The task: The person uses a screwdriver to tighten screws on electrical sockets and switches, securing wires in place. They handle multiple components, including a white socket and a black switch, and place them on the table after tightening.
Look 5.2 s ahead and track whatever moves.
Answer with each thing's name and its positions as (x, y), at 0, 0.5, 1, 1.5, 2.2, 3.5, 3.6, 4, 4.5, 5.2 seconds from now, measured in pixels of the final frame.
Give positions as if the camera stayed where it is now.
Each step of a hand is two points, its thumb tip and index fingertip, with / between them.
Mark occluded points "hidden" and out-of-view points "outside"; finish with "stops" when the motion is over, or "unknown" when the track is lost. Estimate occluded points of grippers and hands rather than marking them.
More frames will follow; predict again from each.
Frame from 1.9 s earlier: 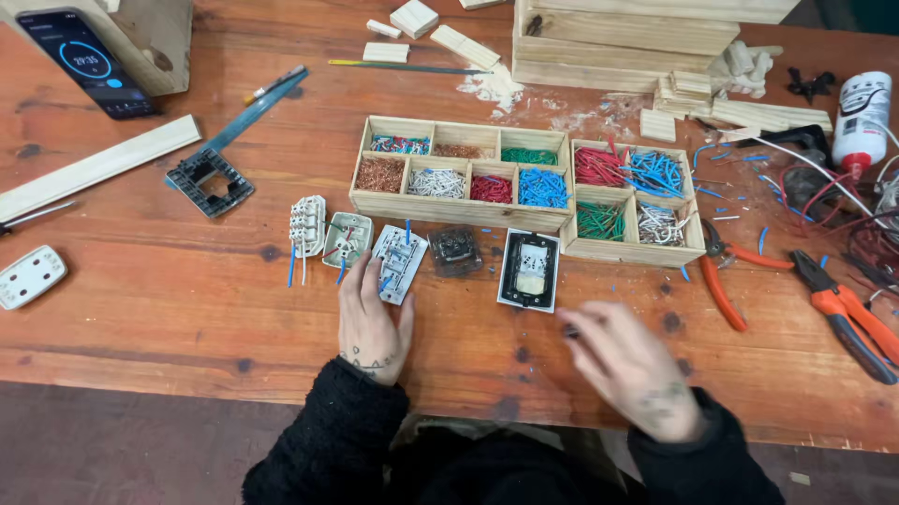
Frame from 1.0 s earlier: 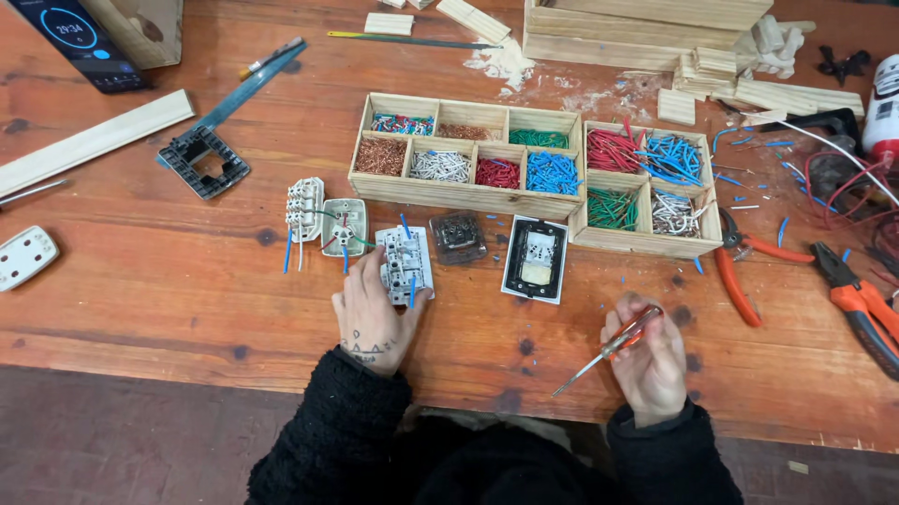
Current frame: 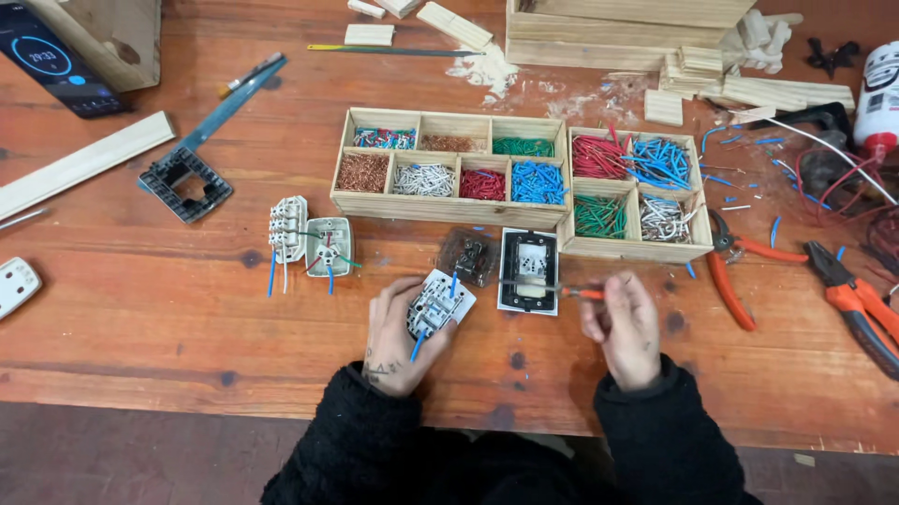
orange-handled screwdriver: (562, 290) (512, 304) (508, 307) (505, 309) (509, 312) (511, 312) (514, 308) (511, 308) (509, 315) hidden
short blue wire: (454, 283) (435, 275) (445, 279) (441, 278) (444, 280) (448, 283) stops
right hand: (617, 280)/(592, 281) (561, 309)/(547, 300) (545, 309)/(537, 301) (534, 322)/(525, 312) (544, 315)/(536, 305) (551, 313)/(541, 302) (547, 311)/(545, 298) (540, 317)/(538, 305) (552, 317)/(536, 310) (568, 293)/(560, 288)

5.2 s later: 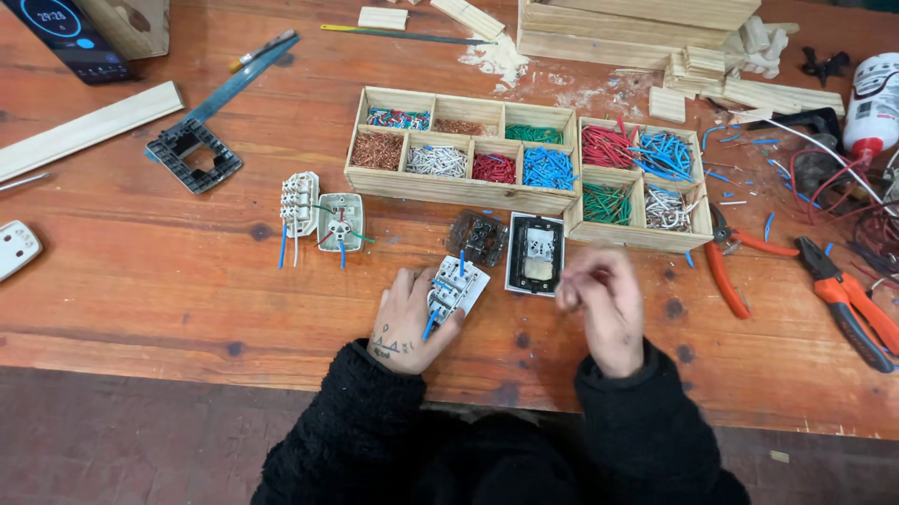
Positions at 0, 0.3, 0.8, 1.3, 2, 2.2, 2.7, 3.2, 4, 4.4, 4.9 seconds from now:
orange-handled screwdriver: hidden hidden hidden hidden (585, 319) (544, 320) (526, 314) (517, 319) (508, 331) (517, 324) (518, 321)
short blue wire: (462, 262) (480, 260) (514, 256) (679, 150) hidden hidden hidden hidden hidden hidden hidden
right hand: (581, 270)/(574, 266) (458, 258)/(464, 254) (510, 262)/(513, 255) (687, 145)/(700, 149) (582, 273)/(580, 267) (549, 316)/(550, 303) (563, 322)/(552, 309) (553, 324)/(538, 317) (523, 354)/(517, 345) (548, 330)/(538, 322) (552, 334)/(543, 319)

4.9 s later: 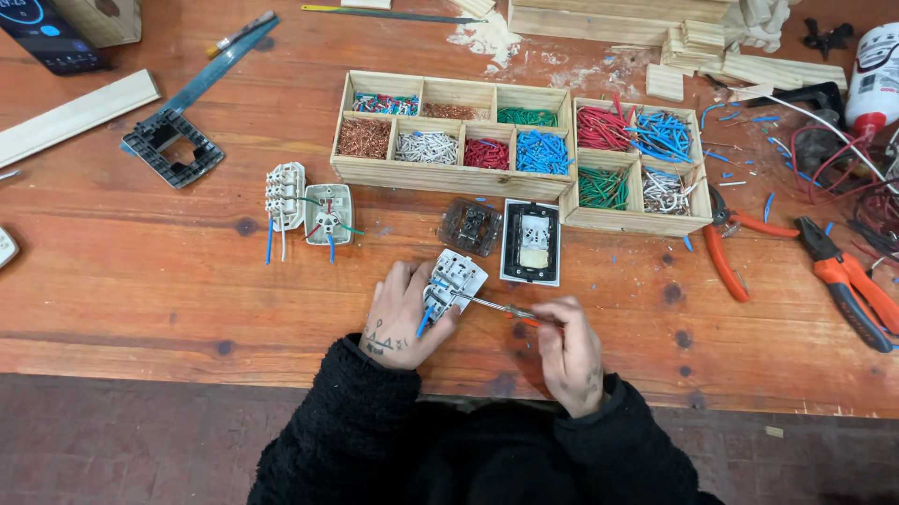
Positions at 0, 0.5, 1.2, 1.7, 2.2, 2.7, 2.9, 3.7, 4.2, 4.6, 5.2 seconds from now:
orange-handled screwdriver: (513, 311) (511, 320) (511, 320) (514, 319) (516, 319) (511, 326) (514, 324) (514, 327) (516, 319) (516, 322) (564, 322)
right hand: (548, 325)/(539, 309) (550, 328)/(542, 316) (531, 336)/(529, 328) (542, 326)/(545, 314) (543, 327)/(542, 316) (530, 338)/(529, 335) (537, 334)/(540, 323) (535, 340)/(534, 335) (541, 335)/(541, 325) (540, 338)/(541, 329) (600, 323)/(599, 296)

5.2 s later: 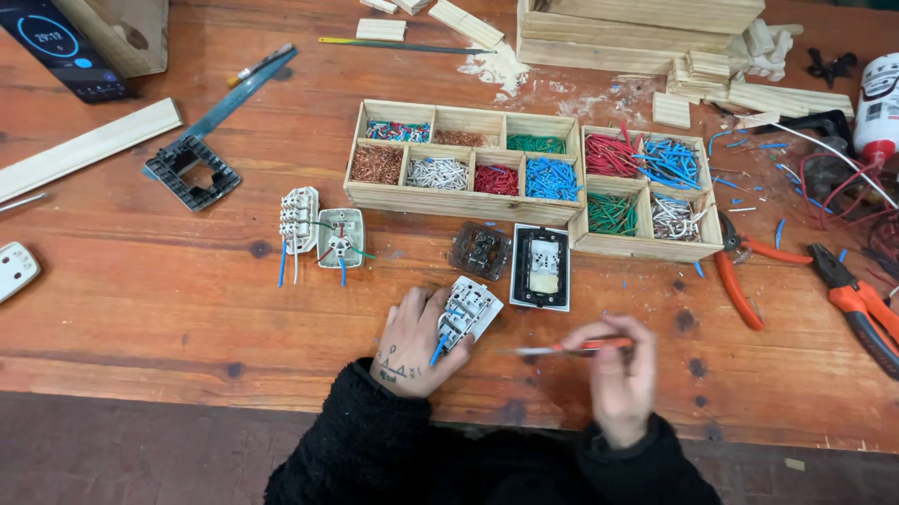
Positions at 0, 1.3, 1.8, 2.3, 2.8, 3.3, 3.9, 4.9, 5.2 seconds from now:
orange-handled screwdriver: (573, 348) (572, 269) (768, 188) (750, 255) (585, 350) (517, 357) (514, 358) (515, 362) (513, 352)
short white wire: (457, 304) (519, 280) (708, 201) hidden hidden hidden hidden hidden hidden
right hand: (609, 349)/(608, 322) (517, 267)/(526, 259) (726, 177)/(736, 177) (757, 215)/(749, 203) (641, 366)/(626, 347) (560, 377)/(547, 363) (541, 369)/(536, 353) (537, 380)/(534, 371) (531, 370)/(533, 361)

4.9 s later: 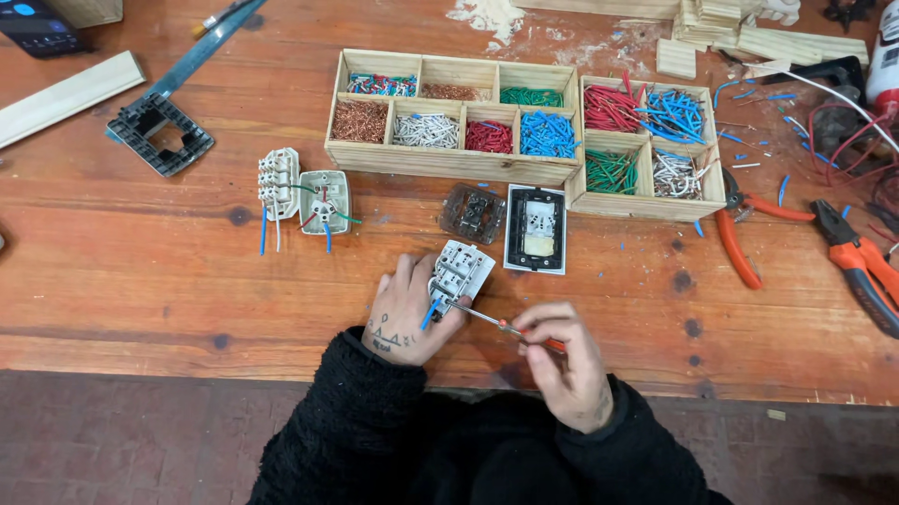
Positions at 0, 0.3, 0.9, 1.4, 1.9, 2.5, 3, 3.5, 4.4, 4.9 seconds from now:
right hand: (535, 348)/(532, 338) (528, 337)/(530, 329) (539, 333)/(535, 322) (529, 339)/(530, 326) (533, 334)/(533, 328) (535, 335)/(522, 319) (523, 345)/(519, 333) (534, 335)/(524, 325) (534, 341)/(517, 319) (529, 329)/(529, 318)

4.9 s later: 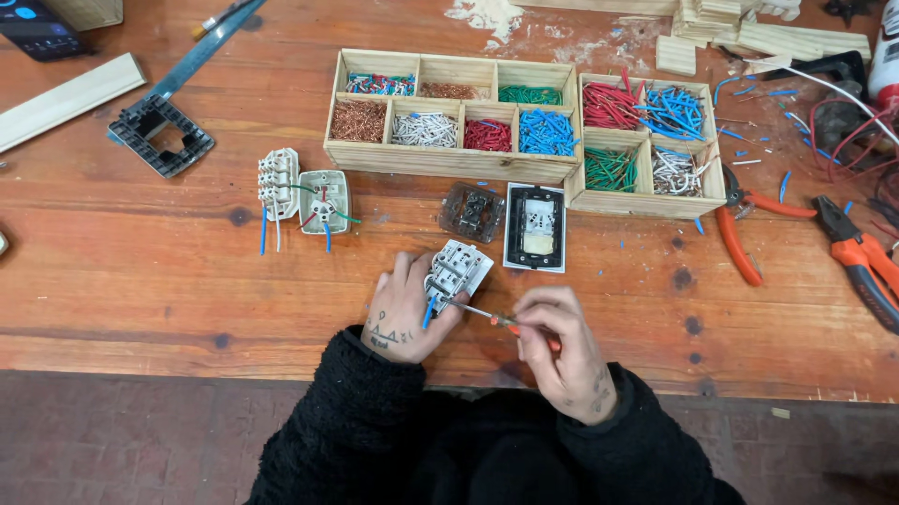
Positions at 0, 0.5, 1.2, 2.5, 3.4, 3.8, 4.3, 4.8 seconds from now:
white triple socket module: (458, 275) (459, 276) (464, 271) (444, 270) stops
orange-handled screwdriver: (503, 321) (561, 325) (557, 290) (627, 263) (503, 279) (495, 278) (503, 283) (506, 281)
left hand: (462, 300)/(439, 256) (471, 298)/(439, 259) (447, 317)/(442, 261) (455, 290)/(419, 247) (447, 287)/(407, 232) (451, 291)/(414, 234) stops
right hand: (526, 328)/(525, 317) (606, 315)/(605, 270) (452, 325)/(449, 318) (655, 241)/(672, 233) (521, 288)/(517, 270) (523, 294)/(500, 287) (520, 300)/(524, 292) (524, 294)/(525, 279)

